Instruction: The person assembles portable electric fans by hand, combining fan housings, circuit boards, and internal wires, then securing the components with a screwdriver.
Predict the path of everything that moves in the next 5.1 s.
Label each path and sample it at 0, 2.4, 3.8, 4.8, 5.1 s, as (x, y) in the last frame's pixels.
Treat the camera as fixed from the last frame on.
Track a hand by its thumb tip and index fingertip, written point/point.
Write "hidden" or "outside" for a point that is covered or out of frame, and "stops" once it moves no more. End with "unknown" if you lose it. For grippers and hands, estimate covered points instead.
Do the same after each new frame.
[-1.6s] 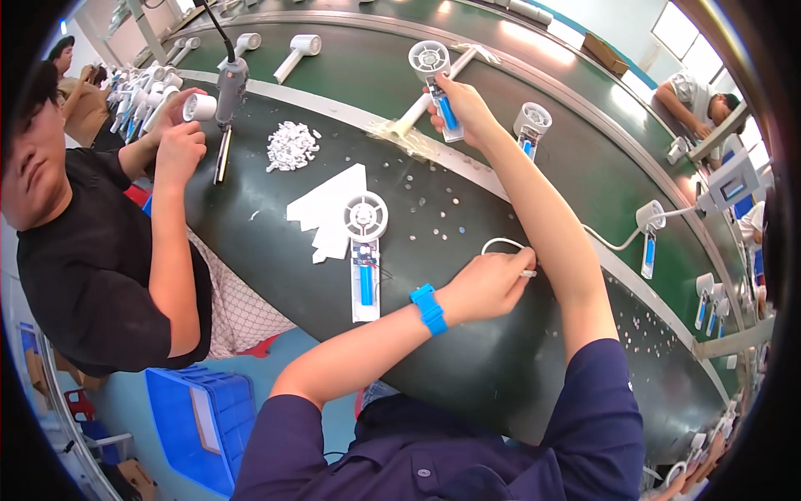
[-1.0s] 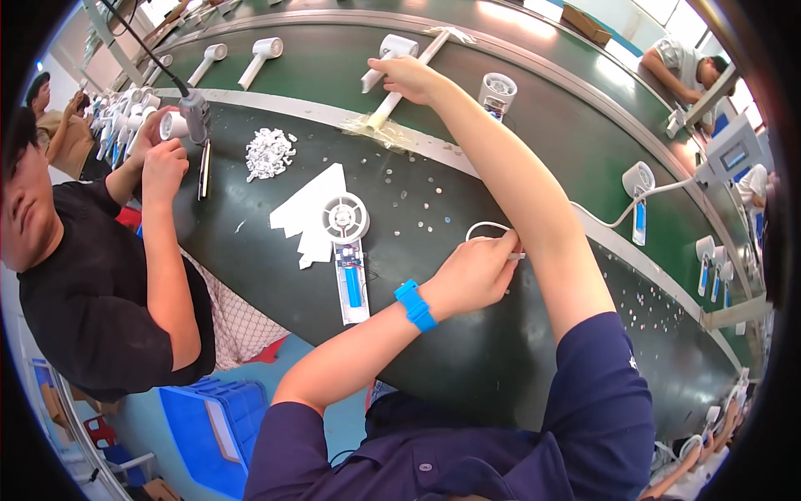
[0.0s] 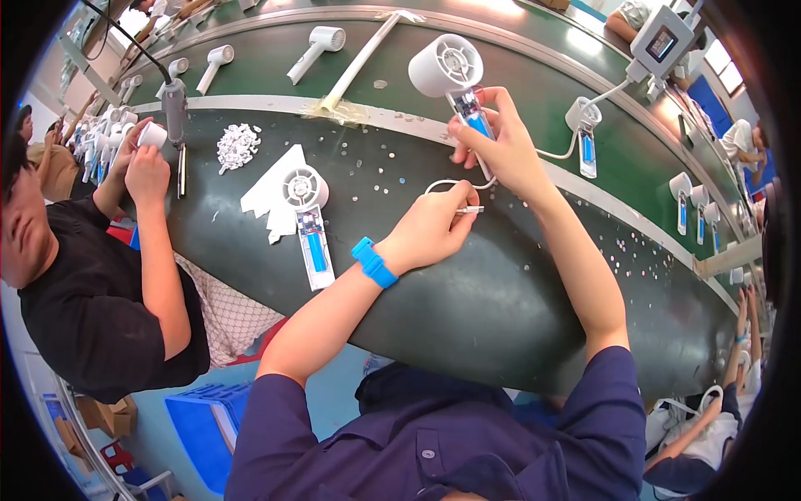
white charging cable: (468, 210) (455, 213) (477, 217) (438, 164) (441, 167)
white handheld fan with blue battery: (463, 100) (738, 343) (340, 38) (324, 61) (324, 61)
white handheld fan with blue battery: (586, 134) (586, 134) (586, 134) (460, 145) (465, 150)
left hand: (470, 217)/(470, 206) (462, 219)/(461, 209) (473, 224)/(474, 215) (444, 169)/(440, 156) (445, 174)/(441, 162)

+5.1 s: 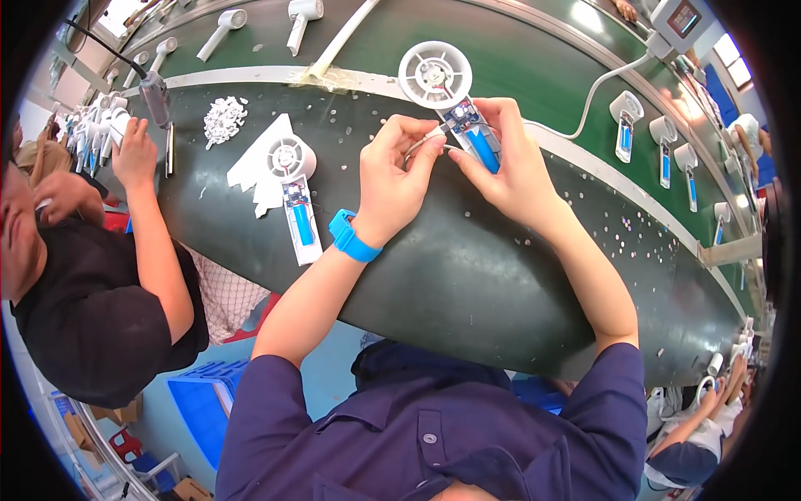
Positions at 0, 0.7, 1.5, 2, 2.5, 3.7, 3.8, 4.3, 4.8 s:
white charging cable: (434, 133) (444, 149) (449, 155) (453, 160) (451, 157) (465, 186) (464, 182) (474, 174) (440, 134)
white handheld fan with blue battery: (458, 113) (475, 133) (735, 390) (728, 413) hidden (308, 21) (227, 29) stops
white handheld fan with blue battery: (626, 124) (626, 124) (626, 124) (626, 124) (626, 124) (626, 124) (626, 124) (537, 67) (472, 115)
left hand: (438, 140)/(434, 127) (454, 156)/(452, 145) (455, 160)/(452, 151) (462, 167)/(457, 158) (458, 165)/(455, 158) (466, 194)/(468, 182) (465, 189)/(467, 179) (472, 182)/(476, 168) (443, 142)/(444, 130)
right hand: (456, 154)/(473, 108) (462, 167)/(460, 132) unknown

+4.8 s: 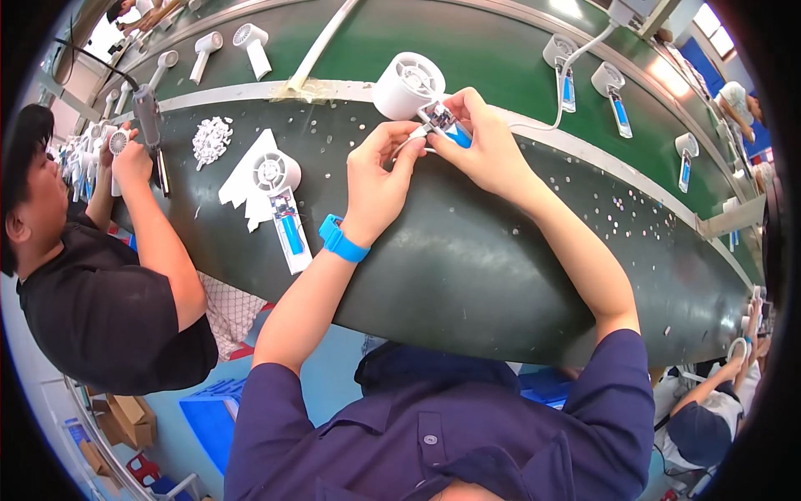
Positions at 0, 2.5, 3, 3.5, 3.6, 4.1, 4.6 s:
white charging cable: (417, 133) (425, 151) (424, 156) (444, 168) (448, 164) (438, 162) (399, 126)
white handheld fan with blue battery: (432, 109) (758, 316) (455, 168) (294, 25) (306, 13) (270, 31) (270, 31)
white handheld fan with blue battery: (563, 70) (563, 70) (563, 70) (563, 70) (563, 70) (443, 29) (403, 69)
left hand: (420, 141)/(421, 129) (431, 155)/(430, 152) (439, 161)/(439, 151) (447, 174)/(447, 163) (446, 173)/(449, 160) (442, 166)/(446, 157) (404, 132)/(407, 120)

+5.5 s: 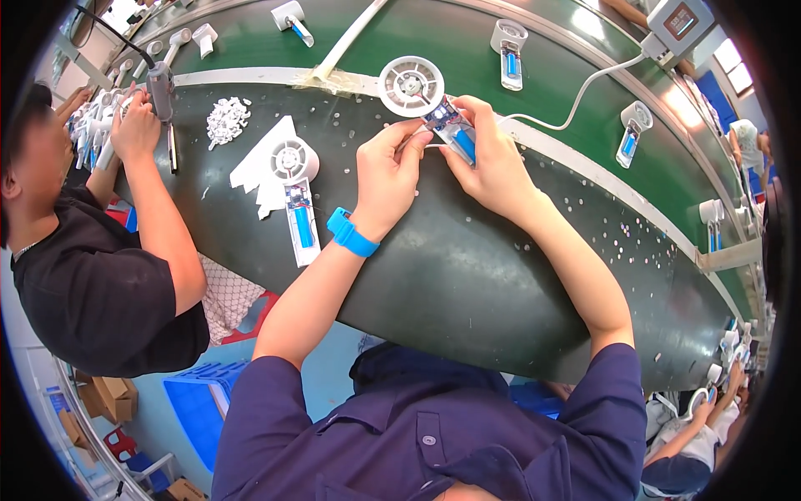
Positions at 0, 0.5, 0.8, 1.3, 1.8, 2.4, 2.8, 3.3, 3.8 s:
white charging cable: (418, 129) (431, 139) (418, 135) (438, 141) (435, 146) (447, 149) (459, 167) (458, 174) (424, 121)
white handheld fan with blue battery: (437, 114) (461, 127) (548, 74) hidden (760, 260) (480, 110) (385, 40) (307, 24) (307, 24)
white handheld fan with blue battery: (509, 53) (509, 53) (509, 53) (509, 53) (509, 53) (509, 53) (509, 53) (509, 53) (410, 41)
left hand: (425, 136)/(427, 125) (441, 142)/(444, 137) (432, 138)/(430, 140) (445, 146)/(445, 145) (446, 149)/(445, 150) (454, 152)/(453, 151) (462, 172)/(457, 165) (465, 181)/(464, 172) (418, 128)/(418, 118)
right hand: (446, 151)/(457, 103) (447, 156)/(459, 109) (551, 122)/(552, 101) unknown

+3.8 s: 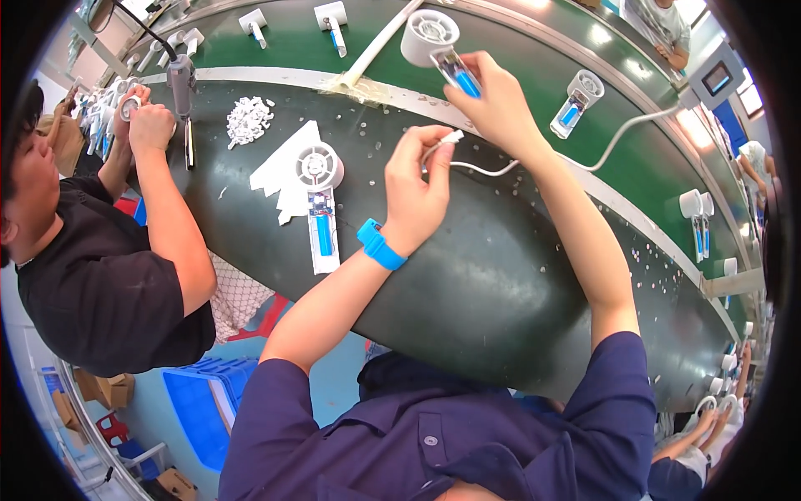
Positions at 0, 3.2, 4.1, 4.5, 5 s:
white charging cable: (451, 138) (472, 169) (479, 177) (484, 168) (479, 167)
white handheld fan with blue battery: (446, 59) (722, 418) (369, 52) (336, 8) (347, 24)
white handheld fan with blue battery: (576, 103) (576, 103) (576, 103) (576, 103) (449, 51)
left hand: (444, 145)/(445, 135) (473, 177)/(475, 167) (484, 181)/(482, 174) (481, 184)/(483, 175) (479, 175)/(477, 165)

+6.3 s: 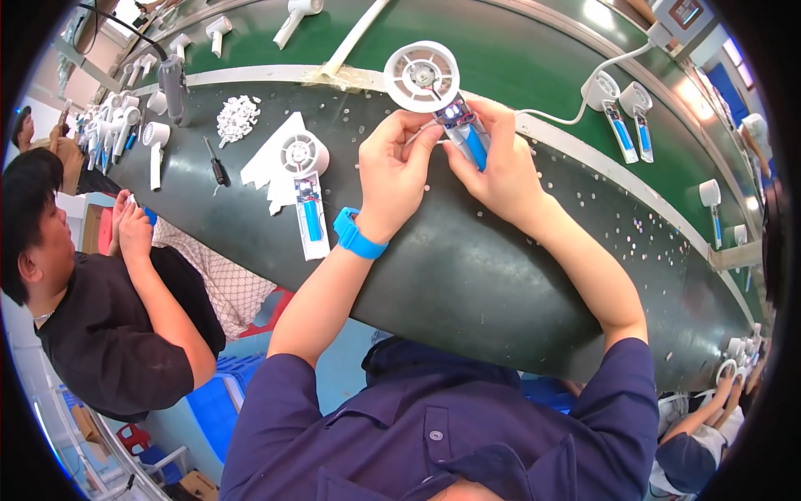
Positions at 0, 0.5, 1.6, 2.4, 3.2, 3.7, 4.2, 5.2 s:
white charging cable: (428, 124) (436, 130) (454, 132) (469, 144) (468, 175) (485, 184) (493, 173) (444, 126)
white handheld fan with blue battery: (447, 110) (463, 115) hidden hidden (254, 13) (330, 10) (297, 21) (297, 21)
white handheld fan with blue battery: (609, 111) (609, 111) (609, 111) (609, 111) (609, 111) (609, 111) (491, 49) (464, 104)
left hand: (434, 129)/(435, 115) (445, 134)/(444, 119) (458, 140)/(460, 142) (471, 151)/(470, 154) (476, 182)/(477, 179) (497, 193)/(499, 183) (493, 179)/(490, 173) (448, 132)/(450, 116)

